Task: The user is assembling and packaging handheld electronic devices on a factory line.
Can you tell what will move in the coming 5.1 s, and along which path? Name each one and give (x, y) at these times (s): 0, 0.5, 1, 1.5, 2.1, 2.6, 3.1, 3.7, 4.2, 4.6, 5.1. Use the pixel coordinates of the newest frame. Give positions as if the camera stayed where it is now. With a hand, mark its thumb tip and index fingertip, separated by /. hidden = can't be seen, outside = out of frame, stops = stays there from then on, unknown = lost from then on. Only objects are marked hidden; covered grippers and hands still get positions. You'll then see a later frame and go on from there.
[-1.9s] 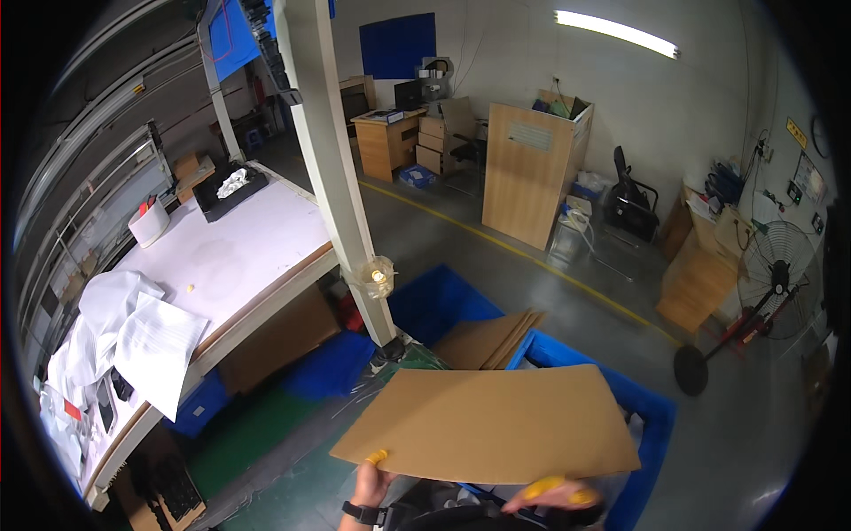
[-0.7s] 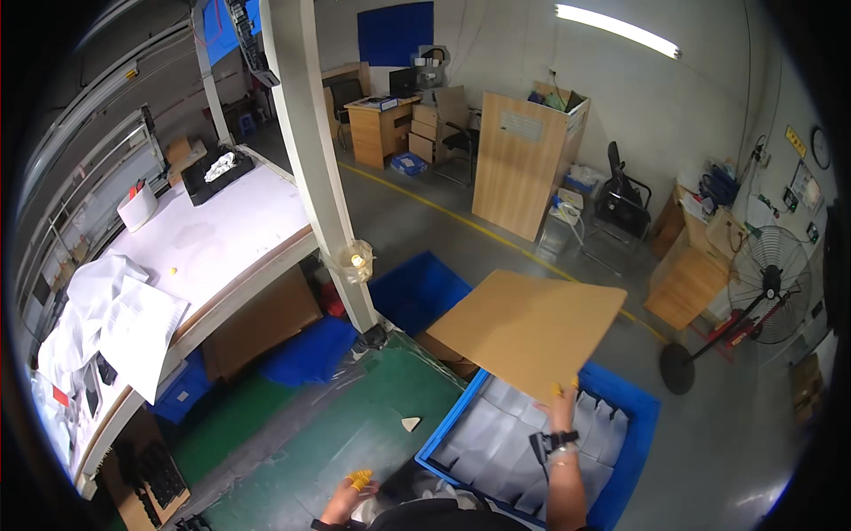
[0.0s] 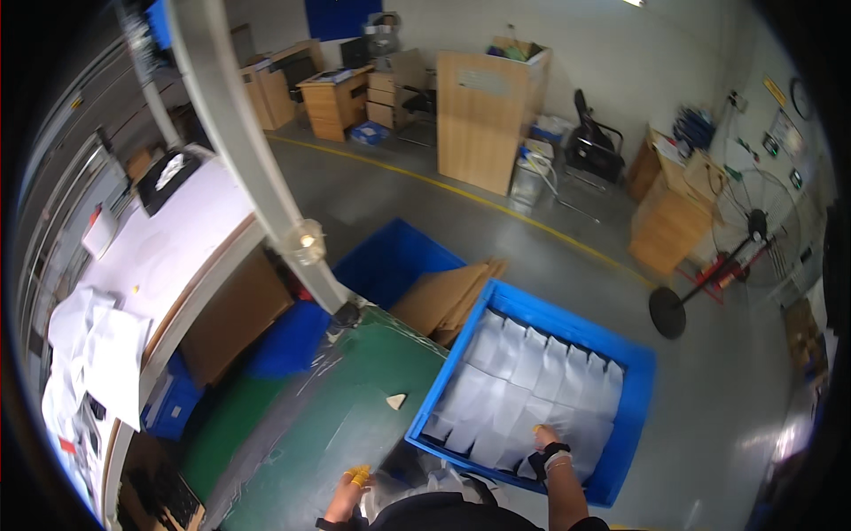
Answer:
tray of foam-wrapped parts: (525, 396) (540, 402) (531, 403) (533, 402) (526, 401) (532, 402) (534, 397) (543, 399) (550, 395) (494, 394) (349, 436)
left hand: (362, 474)/(369, 469) (461, 408)/(449, 401) (460, 400)/(430, 389) (455, 410)/(436, 391) (447, 403)/(433, 393) (456, 398)/(446, 390) (458, 392)/(449, 387) (466, 394)/(466, 387) (459, 391)/(459, 389) (410, 422)/(404, 414) (293, 502)/(292, 498)
right hand: (534, 431)/(532, 429) (589, 456)/(597, 459) (577, 462)/(592, 464) (582, 458)/(599, 460) (580, 454)/(589, 458) (582, 455)/(594, 460) (588, 450)/(597, 451) (599, 453)/(608, 458) (620, 458)/(623, 458) (617, 417)/(622, 410) (475, 421)/(482, 413)

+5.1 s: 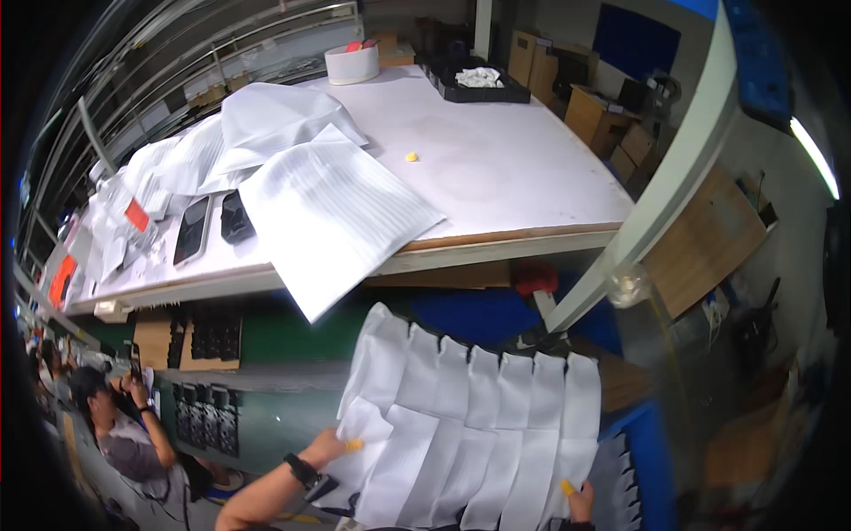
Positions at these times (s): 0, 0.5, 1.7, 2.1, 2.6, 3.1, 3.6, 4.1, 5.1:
tray of foam-wrapped parts: (472, 427) (367, 391) (350, 373) stops
tray of foam-wrapped parts: (612, 489) (612, 489) (579, 467) (595, 493) (588, 485) (593, 490) (597, 494) stops
left hand: (361, 444)/(357, 436) (275, 415)/(273, 412) (514, 448)/(513, 443) (522, 463)/(516, 440) (528, 464)/(516, 441) (532, 459)/(517, 439) (534, 465)/(521, 447) (529, 451)/(513, 435) (531, 453)/(518, 432)
right hand: (566, 481)/(571, 478) (459, 424)/(480, 422) outside outside outside outside outside outside outside

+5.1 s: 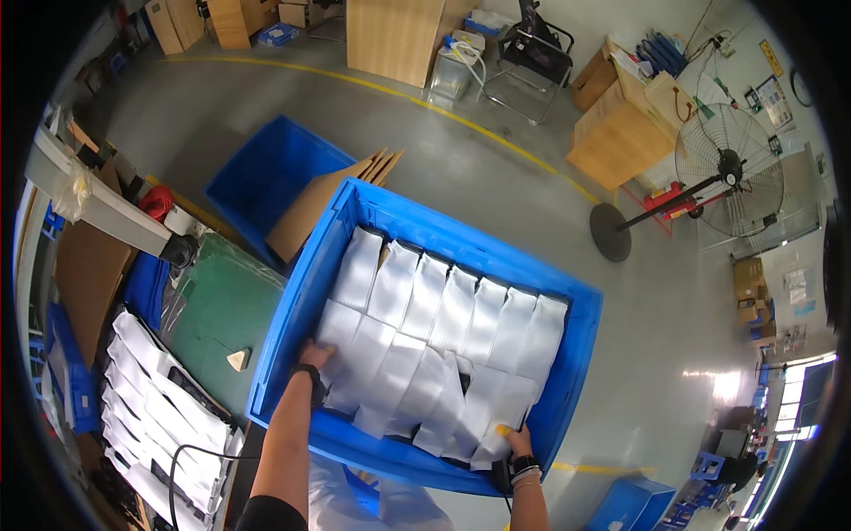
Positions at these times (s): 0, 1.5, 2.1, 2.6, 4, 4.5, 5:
tray of foam-wrapped parts: (436, 350) (436, 343) (433, 345) (439, 353) (263, 408) (152, 455) (177, 432)
left hand: (335, 349)/(310, 338) (328, 357)/(308, 338) (313, 347)/(296, 322) (325, 347)/(311, 324) (194, 475)/(185, 452) outside (191, 510)/(187, 505)
right hand: (501, 428)/(507, 418) (499, 423)/(507, 410) (506, 430)/(514, 415) (502, 436)/(511, 421) (459, 459)/(467, 421) (214, 436)/(208, 410) (233, 394)/(234, 359)

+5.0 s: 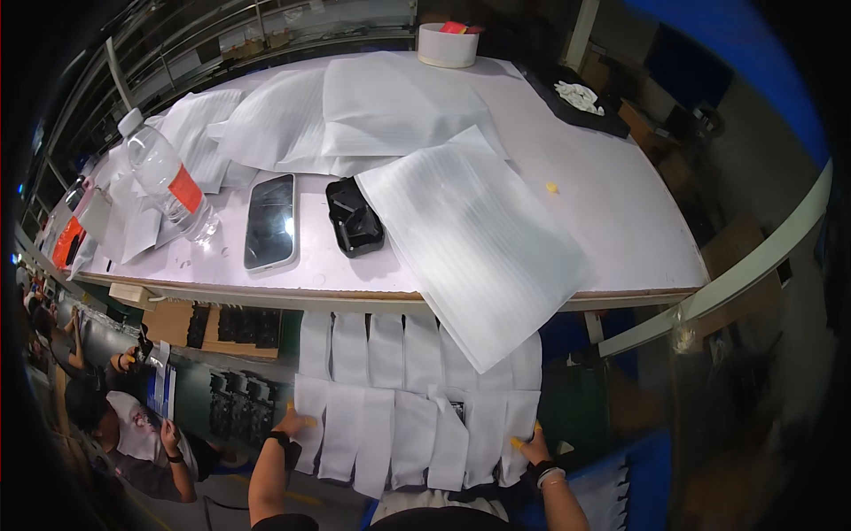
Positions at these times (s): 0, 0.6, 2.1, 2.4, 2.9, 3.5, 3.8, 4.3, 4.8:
tray of foam-wrapped parts: (416, 394) (428, 399) (529, 429) stops
tray of foam-wrapped parts: (598, 498) (598, 498) (580, 502) (582, 502) (580, 500) (579, 500) (577, 504) (586, 507) (586, 509)
left hand: (314, 419)/(304, 404) (309, 413)/(304, 402) (515, 448)/(510, 434) (537, 470)/(529, 454) (538, 475)/(530, 451) (535, 475)/(527, 446) (527, 463)/(516, 438) (548, 475)/(536, 453) (545, 460)/(529, 439)
right hand: (513, 440)/(531, 423) (520, 432)/(541, 416) (553, 506)/(549, 508) (543, 516)/(541, 519) (537, 521)/(537, 525) outside outside outside outside

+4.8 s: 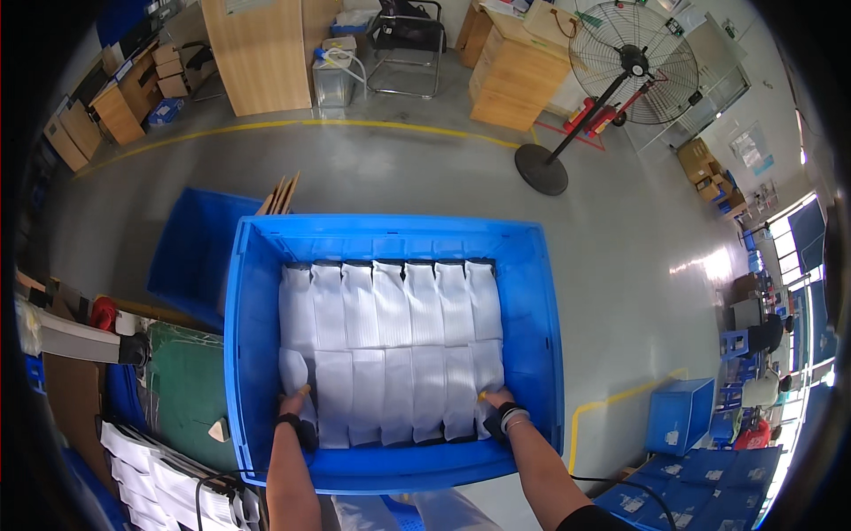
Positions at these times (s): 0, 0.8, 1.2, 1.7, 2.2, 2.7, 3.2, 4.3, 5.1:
left hand: (306, 387)/(281, 394) (303, 397)/(294, 391) (310, 398)/(295, 389) (303, 396)/(284, 389) (300, 399)/(292, 391) (295, 394)/(290, 388) (296, 398)/(290, 392) (297, 400)/(296, 386) (269, 403)/(259, 390)
right hand: (479, 393)/(498, 388) (466, 392)/(482, 383) (473, 391)/(488, 382) (490, 391)/(492, 385) (479, 392)/(487, 381) (499, 391)/(506, 381) (496, 396)/(507, 383) (508, 393)/(520, 380) (502, 393)/(506, 382)

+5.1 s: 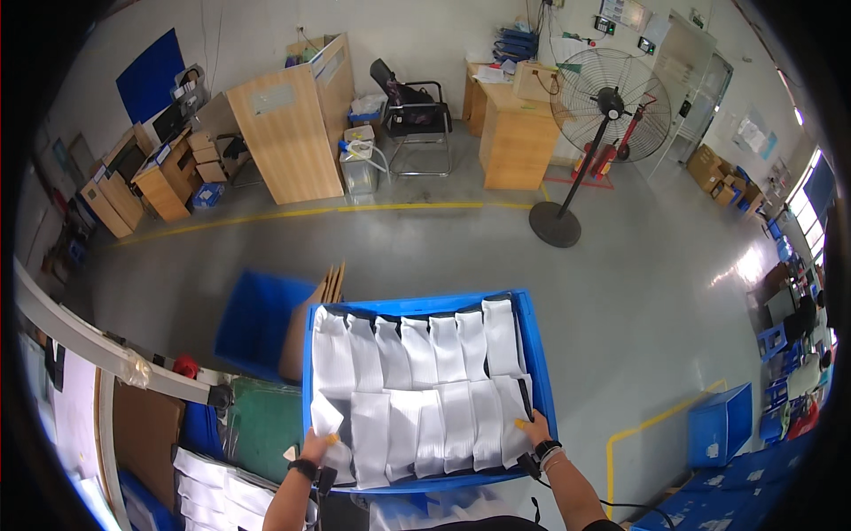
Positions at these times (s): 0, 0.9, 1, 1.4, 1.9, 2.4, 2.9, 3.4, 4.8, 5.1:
tray of foam-wrapped parts: (420, 389) (423, 390) (420, 392) (422, 392) (424, 392) (414, 395) (321, 428) (283, 490) outside outside
left hand: (333, 435)/(325, 426) (341, 436)/(332, 431) (343, 443)/(335, 437) (320, 425)/(322, 415) (320, 427)/(323, 418) (302, 440)/(300, 432) (276, 513)/(267, 503) outside outside outside
right hand: (516, 421)/(521, 413) (519, 416)/(522, 408) (514, 416)/(518, 407) (522, 412)/(523, 405) (531, 418)/(532, 410) (543, 418)/(543, 409) (497, 406)/(488, 385) (426, 435)/(411, 416) (287, 525)/(274, 505) (261, 521)/(250, 504)

